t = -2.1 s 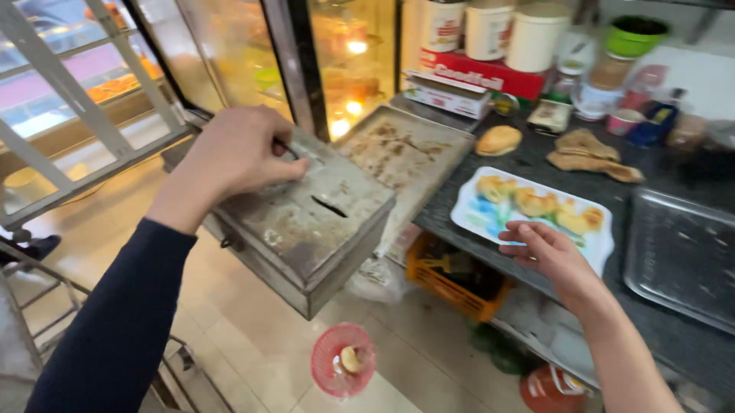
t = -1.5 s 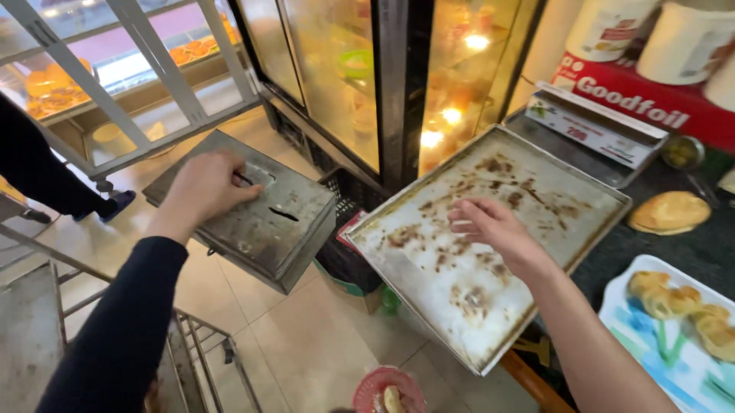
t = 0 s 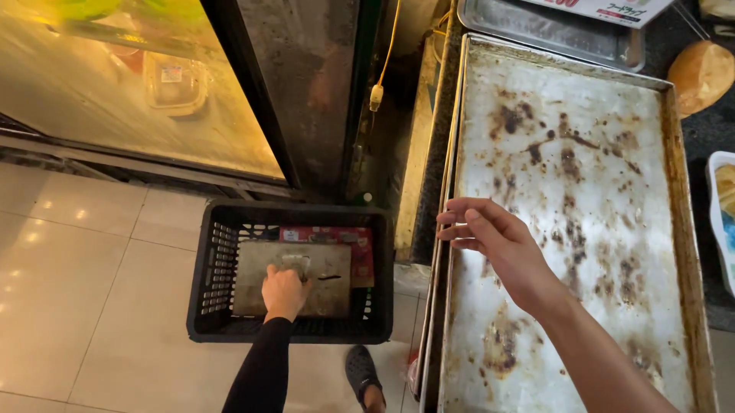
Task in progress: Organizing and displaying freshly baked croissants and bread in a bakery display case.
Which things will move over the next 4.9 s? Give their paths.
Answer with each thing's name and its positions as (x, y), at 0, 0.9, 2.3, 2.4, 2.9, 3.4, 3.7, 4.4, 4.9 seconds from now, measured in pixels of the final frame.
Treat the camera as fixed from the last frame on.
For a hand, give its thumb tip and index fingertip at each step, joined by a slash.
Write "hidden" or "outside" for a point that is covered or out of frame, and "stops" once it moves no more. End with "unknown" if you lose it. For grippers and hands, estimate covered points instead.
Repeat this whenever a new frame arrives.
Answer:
gray metal cash box: (293, 279) (422, 395) hidden hidden hidden hidden hidden hidden hidden
left hand: (312, 283)/(294, 283) (421, 302)/(390, 267) outside outside outside outside unknown
right hand: (473, 211)/(450, 208) (704, 315)/(660, 298) outside outside outside outside unknown

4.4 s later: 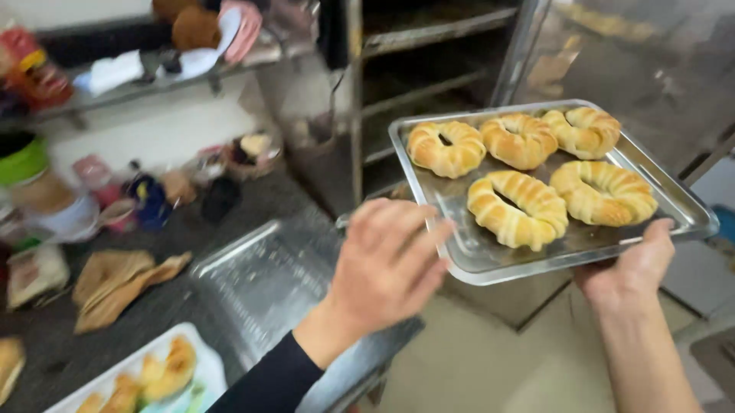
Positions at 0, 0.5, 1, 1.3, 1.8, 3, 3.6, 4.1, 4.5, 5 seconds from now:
steel serving tray: (540, 189) (307, 343) (221, 299) (240, 275) (261, 276) (247, 252) stops
ring-shaped croissant: (446, 147) (222, 331) (142, 296) (171, 278) (193, 276) (185, 248) (184, 234) (172, 229) (184, 264) outside
ring-shaped croissant: (519, 139) (292, 297) (208, 266) (224, 253) (244, 256) (237, 234) stops
ring-shaped croissant: (582, 131) (345, 269) (257, 244) (264, 233) (285, 237) (279, 218) (274, 221) (274, 203) (271, 249) (239, 354)
pale striped ring croissant: (517, 208) (288, 369) (207, 322) (227, 298) (241, 305) (229, 277) stops
golden ring croissant: (603, 192) (364, 319) (268, 285) (276, 265) (289, 275) (274, 252) stops
left hand: (449, 263)/(450, 223) (206, 385)/(235, 373) (139, 349)/(159, 342) (169, 321)/(184, 316) (190, 319)/(196, 318) (175, 277)/(162, 282) (213, 258)/(179, 228) (203, 247)/(158, 224) (215, 287)/(174, 248) outside
right hand: (668, 213)/(607, 183) (413, 323)/(386, 313) (337, 261)/(325, 268) (320, 238)/(328, 245) (321, 236)/(326, 252) (294, 219)/(310, 209) (259, 229)/(267, 190) (247, 198)/(272, 178) (239, 252)/(267, 222) (197, 352)/(226, 334)

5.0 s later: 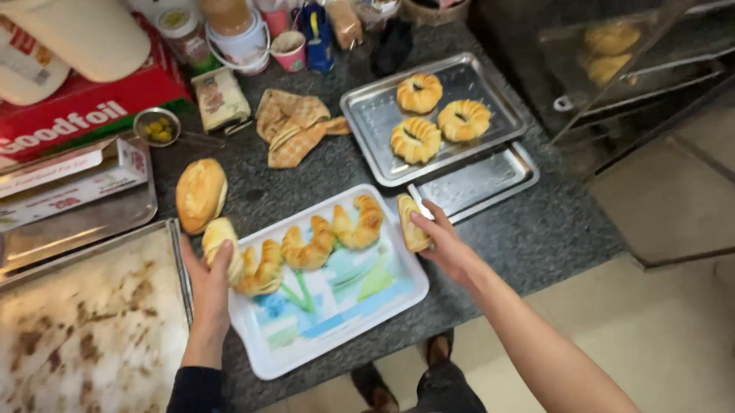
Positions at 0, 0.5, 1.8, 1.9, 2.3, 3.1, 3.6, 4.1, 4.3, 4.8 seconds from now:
ring-shaped croissant: (222, 247) (249, 249) (345, 261) (345, 261) (345, 261) (345, 261) (345, 261) (345, 261) hidden hidden
ring-shaped croissant: (419, 93) (419, 93) (419, 93) (419, 93) (416, 96) (426, 139) (410, 292) (402, 299) stops
ring-shaped croissant: (412, 223) (435, 247) (347, 301) (347, 301) (347, 301) (347, 301) (347, 301) (347, 301) (347, 301) hidden
golden ring croissant: (464, 119) (464, 119) (464, 119) (464, 119) (457, 119) (504, 107) (516, 170) (483, 163) (480, 145) (456, 113)
left hand: (234, 245)/(190, 232) (258, 246)/(215, 233) (407, 156)/(386, 106) (413, 142)/(391, 97) (430, 110)/(402, 69) (444, 141)/(418, 75) (432, 314)/(418, 247) (435, 195)/(412, 155) (432, 174)/(416, 140) (387, 138)/(369, 115)
right hand: (415, 216)/(422, 203) (422, 252)/(443, 227) (469, 156)/(501, 124) (472, 141)/(505, 106) (452, 145)/(474, 93) (486, 121)/(540, 87) (494, 185)/(554, 157) (467, 179)/(517, 143) (464, 157)/(513, 126) (450, 115)/(483, 91)

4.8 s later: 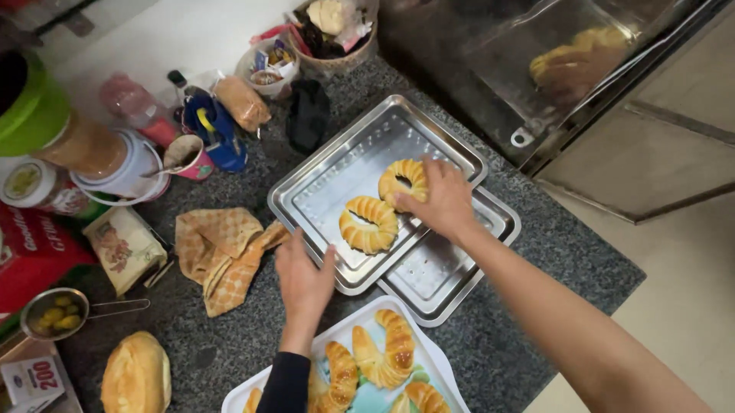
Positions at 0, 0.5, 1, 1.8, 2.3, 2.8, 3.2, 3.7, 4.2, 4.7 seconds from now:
pale striped ring croissant: (369, 224) (373, 216) (367, 211) outside outside hidden hidden hidden hidden hidden
golden ring croissant: (405, 184) (411, 182) (423, 176) outside outside hidden hidden hidden hidden hidden
left hand: (337, 252)/(306, 230) (396, 226)/(335, 200) (401, 228)/(335, 190) outside outside unknown
right hand: (400, 197)/(427, 155) (420, 194)/(445, 161) (433, 176)/(453, 163) outside/(717, 355) outside unknown

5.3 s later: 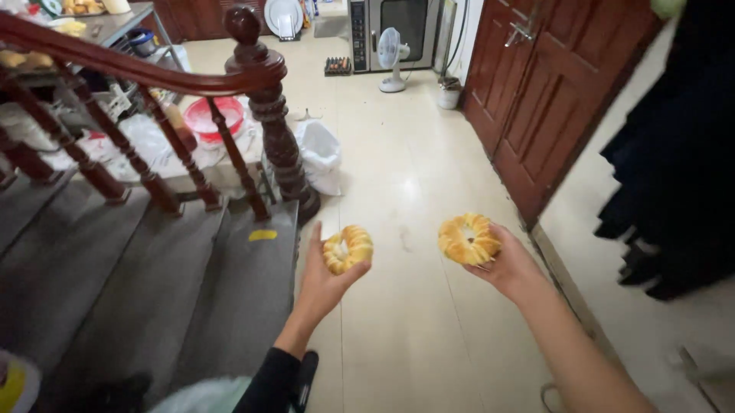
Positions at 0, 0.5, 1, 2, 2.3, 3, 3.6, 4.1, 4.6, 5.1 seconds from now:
pale striped ring croissant: (347, 249) (391, 82) (354, 17) outside outside outside outside outside outside outside
golden ring croissant: (469, 239) (451, 56) outside outside outside outside outside outside outside outside
left hand: (366, 264)/(316, 224) (400, 101)/(369, 83) (362, 33)/(339, 24) outside outside outside outside outside outside outside
right hand: (491, 227)/(476, 229) (462, 87)/(456, 93) (420, 32)/(417, 37) outside outside outside outside outside outside outside/(110, 1)

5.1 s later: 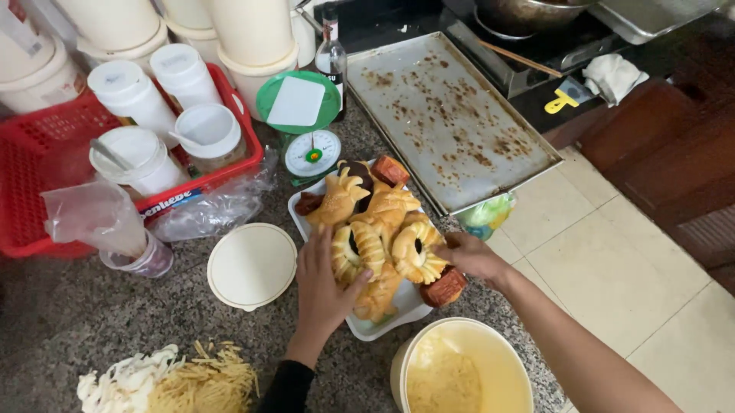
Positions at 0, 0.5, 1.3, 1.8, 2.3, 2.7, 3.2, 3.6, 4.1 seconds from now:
pale striped ring croissant: (357, 252) (473, 322) hidden hidden hidden hidden hidden hidden hidden
golden ring croissant: (419, 250) (535, 305) hidden hidden hidden hidden hidden hidden hidden
left hand: (372, 274)/(330, 227) (667, 331)/(652, 265) outside unknown
right hand: (434, 249)/(448, 236) (635, 292)/(620, 306) unknown

